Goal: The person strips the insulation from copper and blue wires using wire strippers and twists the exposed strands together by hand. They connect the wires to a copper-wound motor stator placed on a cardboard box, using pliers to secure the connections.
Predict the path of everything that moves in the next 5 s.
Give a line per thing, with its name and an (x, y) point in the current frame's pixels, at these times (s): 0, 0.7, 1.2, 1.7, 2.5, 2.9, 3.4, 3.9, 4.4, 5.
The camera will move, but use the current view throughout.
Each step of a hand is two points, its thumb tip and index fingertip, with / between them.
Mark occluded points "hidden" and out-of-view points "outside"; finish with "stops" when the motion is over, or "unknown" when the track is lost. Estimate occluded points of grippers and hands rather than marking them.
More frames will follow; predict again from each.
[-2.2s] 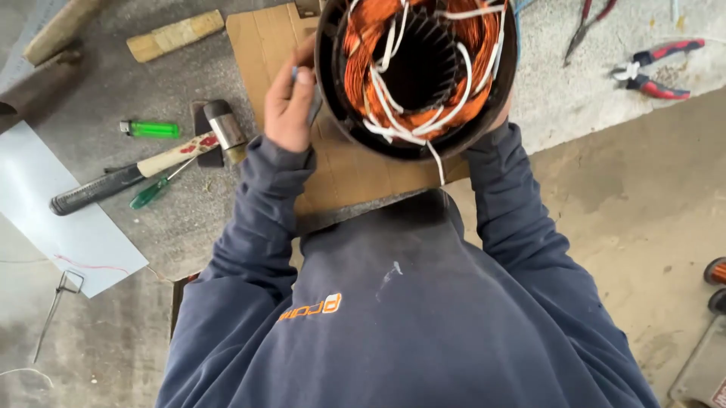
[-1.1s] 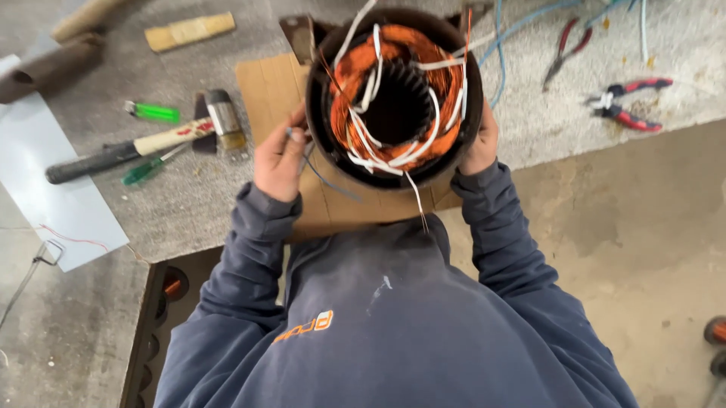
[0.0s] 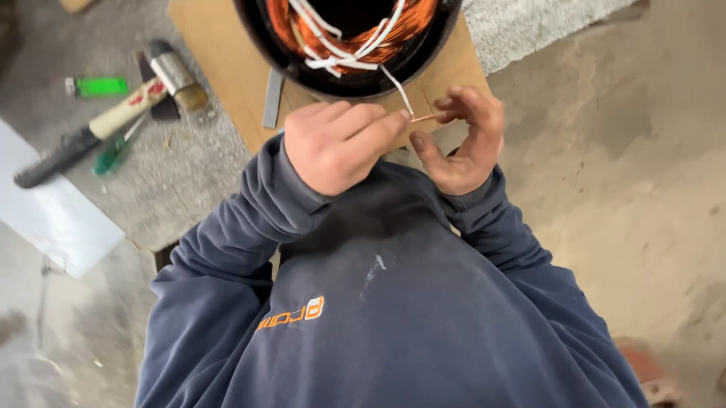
left hand: (389, 131)/(403, 110) (385, 125)/(406, 101) (387, 118)/(402, 102) (417, 103)/(433, 97) (413, 91)/(422, 95) (424, 94)/(432, 91) (427, 90)/(426, 94) (426, 85)/(427, 94) (431, 88)/(420, 100) (428, 88)/(420, 97)
right hand: (413, 131)/(463, 88) (404, 103)/(421, 102) (410, 108)/(419, 103) (415, 113)/(433, 106) (428, 106)/(418, 118) (418, 118)/(453, 105) (414, 110)/(424, 110) (446, 142)/(453, 92) (423, 114)/(429, 116) (425, 113)/(448, 96)

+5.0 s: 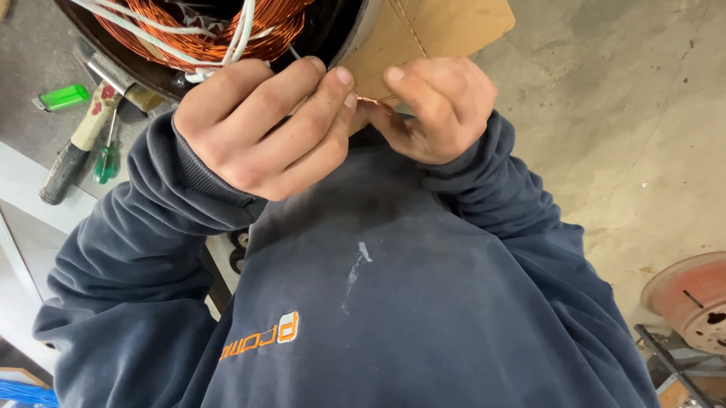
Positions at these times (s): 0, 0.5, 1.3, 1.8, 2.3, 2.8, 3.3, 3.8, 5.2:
left hand: (340, 78)/(330, 96) (338, 78)/(328, 96) (339, 82)/(336, 92) (338, 86)/(341, 91) (340, 82)/(333, 89) (323, 106)/(320, 116) (319, 112)/(318, 118) (315, 113)/(314, 120) (314, 122)/(305, 126)
right hand: (371, 91)/(388, 69) (383, 88)/(365, 118) (376, 108)/(374, 114) (374, 96)/(402, 57) (378, 98)/(370, 112) (368, 102)/(386, 74) (372, 111)/(379, 105) (370, 116)/(379, 82) (356, 102)/(371, 99)

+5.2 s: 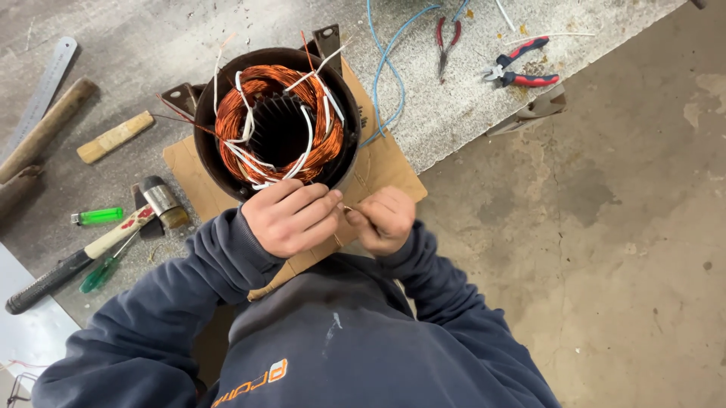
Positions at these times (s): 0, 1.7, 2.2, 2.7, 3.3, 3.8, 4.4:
red and navy handled cutting pliers: (516, 67) hidden hidden hidden (383, 211) (370, 207) (364, 206)
left hand: (334, 205)/(330, 206) (330, 207)/(348, 198) (334, 190)/(345, 187) (337, 203)/(349, 191) (346, 203)/(364, 186) (350, 203)/(359, 187) (344, 200)/(356, 189)
right hand: (348, 211)/(355, 212) (444, 142)/(444, 151) unknown

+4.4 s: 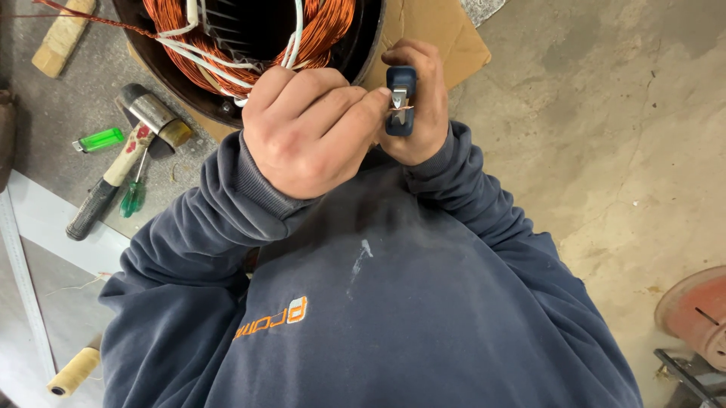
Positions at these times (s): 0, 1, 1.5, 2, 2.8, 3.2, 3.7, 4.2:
copper-wound motor stator: (250, 34) (250, 34) (250, 34) (250, 34) (250, 34) (250, 34) (250, 34) outside
red and navy handled cutting pliers: (399, 100) (398, 102) (396, 92) (409, 88) outside stops
left hand: (366, 105)/(384, 87) (363, 117)/(389, 81) (355, 123)/(372, 86) (355, 147)/(371, 107) (360, 137)/(366, 117) (350, 133)/(356, 108) (325, 156)/(333, 127) outside
right hand: (379, 96)/(394, 52) (372, 94)/(386, 65) (351, 106)/(370, 66) (375, 98)/(380, 67) (435, 97)/(414, 91) (402, 101)/(399, 99) (426, 112)/(423, 125) (371, 107)/(389, 54)

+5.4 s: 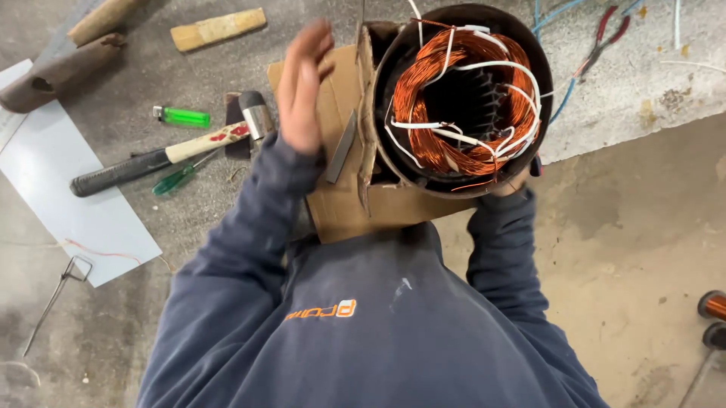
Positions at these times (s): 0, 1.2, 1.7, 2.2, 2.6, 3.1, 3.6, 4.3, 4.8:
copper-wound motor stator: (459, 102) (431, 119) stops
second short blue lead wire: hidden hidden hidden hidden hidden hidden hidden (530, 240) (483, 274)
left hand: (313, 72)/(323, 38) (385, 211)/(383, 180) (451, 254)/(482, 258) (493, 253)/(517, 244) (497, 243)/(537, 240) (509, 228)/(558, 221) (451, 270)/(463, 260) (569, 235)/(575, 233) (547, 308)/(560, 305)
right hand: (516, 121)/(509, 94) (494, 210)/(506, 193) (456, 232)/(469, 230) (498, 245)/(516, 257) (583, 231)/(602, 245) (603, 69)/(610, 67) unknown

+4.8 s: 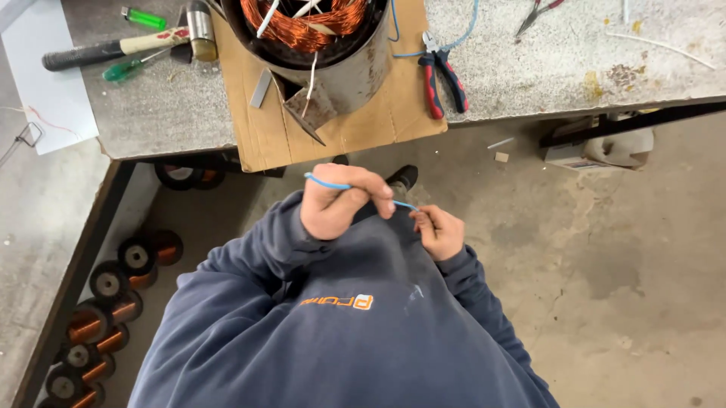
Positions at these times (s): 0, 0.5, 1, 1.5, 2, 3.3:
copper-wound motor stator: (312, 40) (312, 40) (331, 9) (339, 6) (295, 39) (270, 82)
second short blue lead wire: (357, 190) (318, 169) (219, 94) (244, 61) (207, 11) (270, 195)
long blue insulated wire: (468, 25) (468, 25) (468, 25) (468, 25) (468, 25) (422, 57)
flat brown cardboard sheet: (329, 113) (329, 113) (329, 113) (291, 71) (382, 102) (365, 105)
left hand: (366, 186)/(385, 190) (311, 184)/(332, 179) (221, 84)/(220, 52) (254, 75)/(226, 20) (200, 15)/outside (220, 137)/(230, 146)
right hand: (417, 216)/(414, 216) (391, 141)/(388, 131) (434, 31)/(422, 11) (414, 19)/outside (325, 81)/(378, 33) (443, 51)/(435, 37)

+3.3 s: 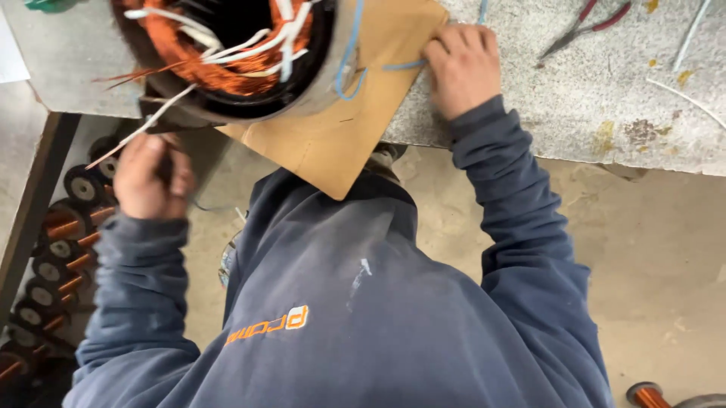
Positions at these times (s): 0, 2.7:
second short blue lead wire: (210, 209) (396, 203)
long blue insulated wire: (414, 63) (403, 199)
left hand: (150, 139)/(165, 147) (456, 152)/(434, 170)
right hand: (439, 66)/(432, 48) (398, 224)/(374, 232)

